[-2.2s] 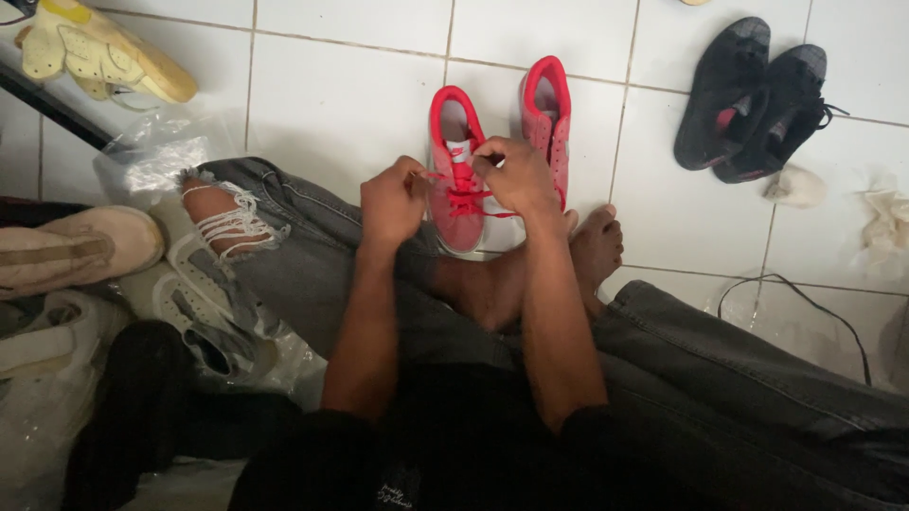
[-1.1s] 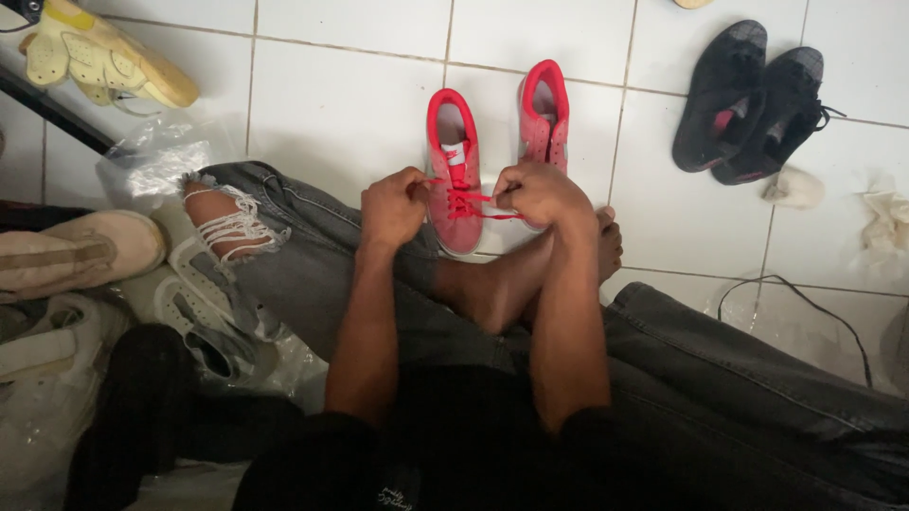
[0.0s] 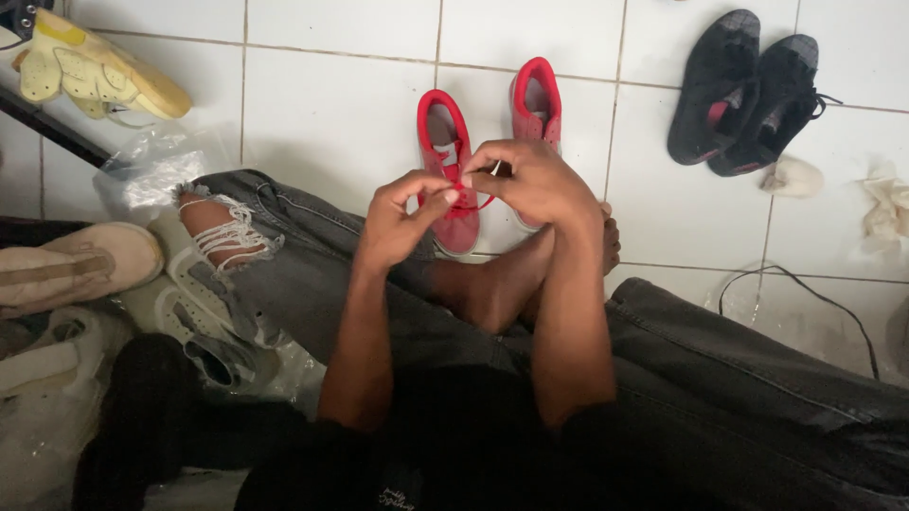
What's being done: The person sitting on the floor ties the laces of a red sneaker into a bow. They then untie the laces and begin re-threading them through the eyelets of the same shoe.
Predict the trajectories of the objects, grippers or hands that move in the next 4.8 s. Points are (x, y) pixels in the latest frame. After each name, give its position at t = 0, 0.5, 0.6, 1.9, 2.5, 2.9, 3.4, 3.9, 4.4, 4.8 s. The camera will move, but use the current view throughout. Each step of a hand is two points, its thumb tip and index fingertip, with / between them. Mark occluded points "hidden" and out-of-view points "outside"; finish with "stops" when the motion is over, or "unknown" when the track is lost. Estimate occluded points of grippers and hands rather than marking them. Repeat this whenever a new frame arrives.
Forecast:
red laced sneaker: (447, 170) (447, 170) (447, 170) (447, 170) (447, 170) (447, 170) (453, 179) (466, 181) stops
left hand: (456, 193)/(457, 185) (446, 193)/(449, 187) (415, 184)/(422, 186) (454, 190)/(457, 181) (450, 187)/(452, 182) (430, 190)/(429, 182) (433, 201)/(429, 194) (457, 199)/(456, 191) (456, 197)/(452, 194) (458, 192)/(453, 196)
right hand: (463, 180)/(464, 176) (455, 190)/(459, 181) (482, 177)/(482, 173) (461, 191)/(463, 189) (458, 185)/(464, 186) (457, 152)/(446, 125) (468, 184)/(454, 169) (471, 187)/(485, 185) (469, 190)/(482, 171) (470, 187)/(485, 176)

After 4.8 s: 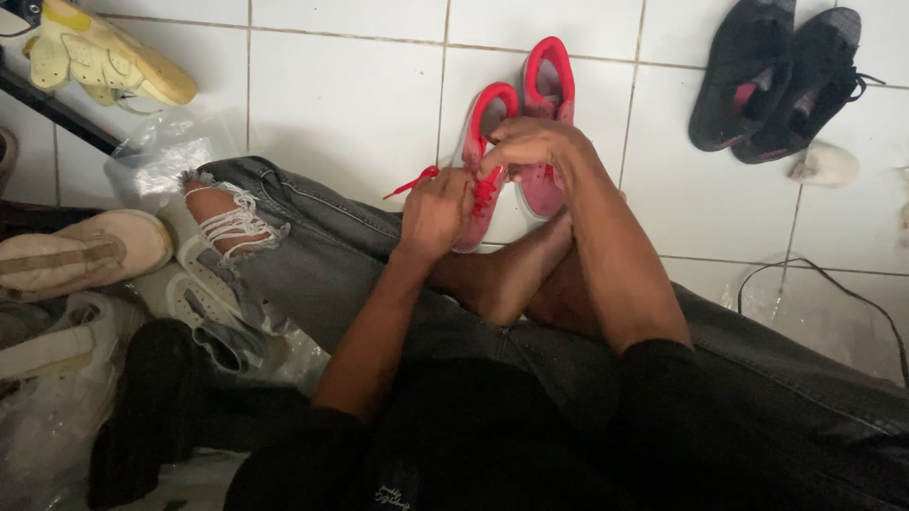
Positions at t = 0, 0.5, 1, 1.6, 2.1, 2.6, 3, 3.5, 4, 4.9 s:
red laced sneaker: (483, 170) (479, 171) (479, 170) (480, 169) (479, 169) (457, 144) (455, 154) (451, 159) stops
red shoelace: (477, 190) (474, 190) (475, 191) (474, 183) (473, 182) (442, 135) (432, 140) (431, 147) (430, 153) (430, 162)
left hand: (471, 183)/(466, 187) (473, 182)/(471, 180) (468, 182)/(463, 181) (471, 190)/(471, 187) (471, 187)/(471, 174) (469, 175)/(450, 165) (462, 178)/(448, 176) (458, 192)/(450, 195) (456, 200)/(455, 197) (458, 198)/(467, 204)
right hand: (483, 178)/(499, 166) (479, 179)/(497, 169) (475, 178)/(493, 172) (469, 176)/(493, 170) (475, 160)/(493, 164) (464, 130)/(472, 129) (463, 148)/(471, 147) (465, 156)/(472, 153) (461, 160)/(477, 138) (464, 156)/(477, 151)

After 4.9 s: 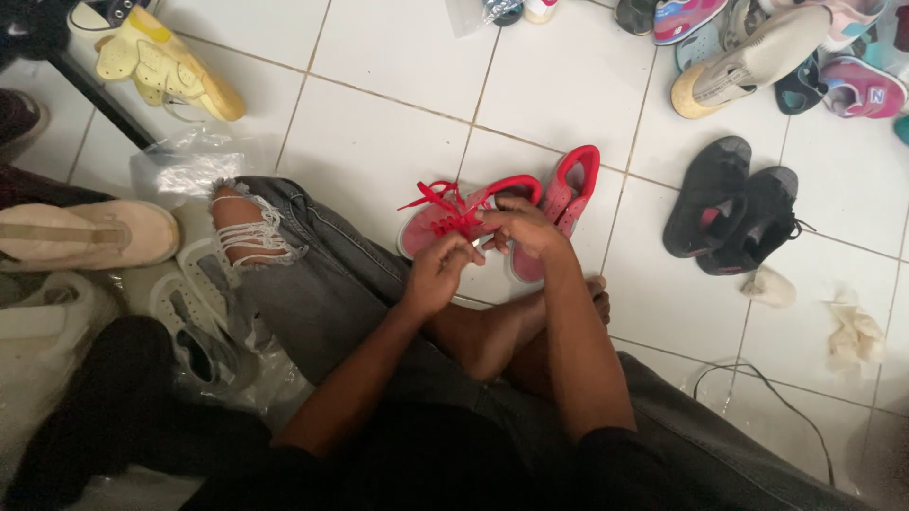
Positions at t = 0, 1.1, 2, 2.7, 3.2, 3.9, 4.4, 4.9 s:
red shoelace: (450, 214) (450, 217) (453, 222) (451, 223) (471, 224) (473, 233) (483, 235) (489, 236)
left hand: (469, 250)/(476, 257) (475, 258)/(476, 261) (471, 257)/(473, 261) (480, 256)/(481, 255) (495, 294)/(502, 281) (460, 234)/(469, 216) (473, 231)/(484, 216) (484, 223)/(489, 215)
right hand: (477, 216)/(488, 215) (479, 219)/(494, 221) (474, 216)/(486, 216) (476, 213)/(485, 210) (480, 207)/(508, 218) (504, 234)/(509, 218) (523, 234)/(519, 232) (500, 229)/(503, 228)

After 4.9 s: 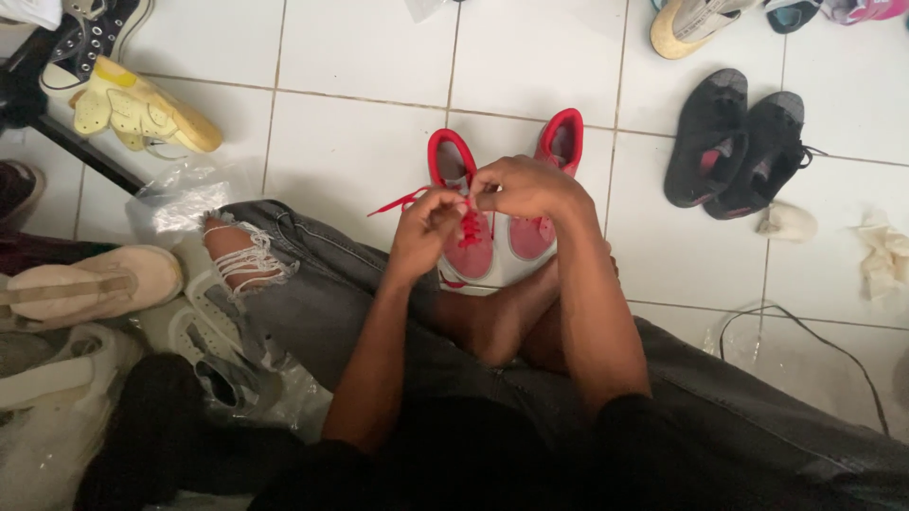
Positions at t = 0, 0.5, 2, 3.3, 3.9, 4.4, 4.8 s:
left hand: (463, 207)/(466, 199) (442, 209)/(447, 202) (426, 203)/(416, 178) (446, 206)/(450, 199) (455, 217)/(460, 209) (462, 214)/(469, 207) (466, 215)/(473, 210)
right hand: (473, 211)/(478, 210) (525, 185)/(519, 193) (494, 211)/(482, 215) (479, 197)/(484, 203) (468, 204)/(482, 214) stops

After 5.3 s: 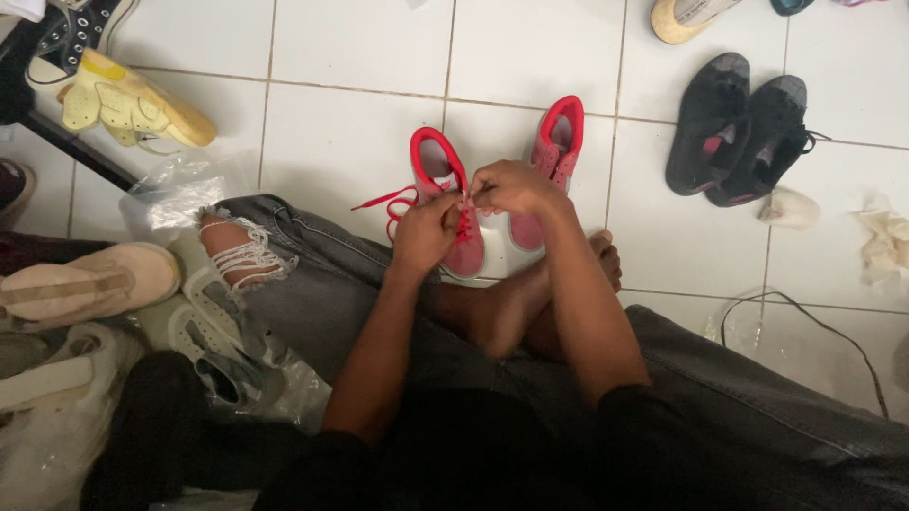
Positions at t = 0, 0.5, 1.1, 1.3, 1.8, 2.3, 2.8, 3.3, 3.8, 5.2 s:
red laced sneaker: (450, 203) (449, 203) (449, 202) (450, 202) (450, 202) (451, 203) (449, 203) (454, 204) (458, 205) (473, 209)
red shoelace: (463, 217) (457, 215) (457, 213) (458, 213) (457, 214) (459, 211) (456, 212) (461, 214) (468, 218) (481, 221)
left hand: (459, 207)/(464, 199) (445, 204)/(457, 193) (445, 213)/(456, 191) (435, 206)/(446, 189) (435, 206)/(444, 190) (439, 214)/(453, 196) (445, 209)/(453, 193) (445, 205)/(449, 187) (467, 215)/(465, 179) (473, 215)/(482, 181)
right hand: (470, 206)/(473, 202) (482, 200)/(489, 201) (516, 179)/(513, 183) (507, 155)/(508, 160) (473, 202)/(476, 194) (495, 204)/(505, 204) (507, 198)/(512, 199) (517, 184)/(525, 189) (481, 209)/(486, 206) (492, 201)/(499, 208)

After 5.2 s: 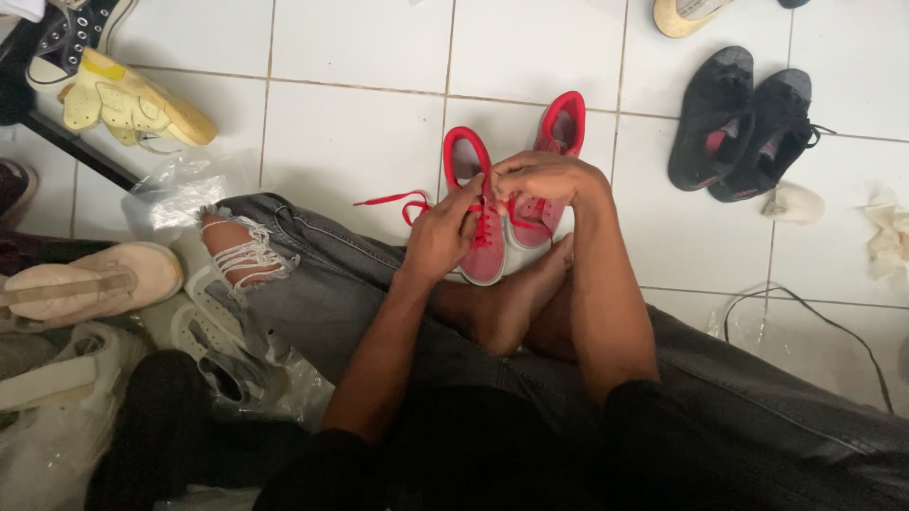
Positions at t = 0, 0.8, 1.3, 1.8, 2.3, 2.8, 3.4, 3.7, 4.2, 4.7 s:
red shoelace: (484, 219) (493, 216) (497, 219) (497, 219) (496, 220) (492, 225) (478, 221) (476, 221) (479, 220) (465, 223)
left hand: (475, 213)/(485, 178) (482, 213)/(488, 177) (491, 215)/(498, 193) (489, 220)/(488, 207) (487, 220)/(480, 210) (489, 198)/(493, 182) (470, 185)/(472, 176) (465, 188)/(468, 178) (443, 192)/(438, 186) (442, 215)/(441, 209)
right hand: (495, 198)/(503, 204) (499, 184)/(511, 187) (512, 215)/(517, 210) (509, 216)/(522, 210) (519, 223)/(534, 214) (516, 224)/(515, 214) (507, 213)/(505, 216) (502, 203)/(500, 203) (507, 212)/(501, 212) (492, 213)/(490, 213)

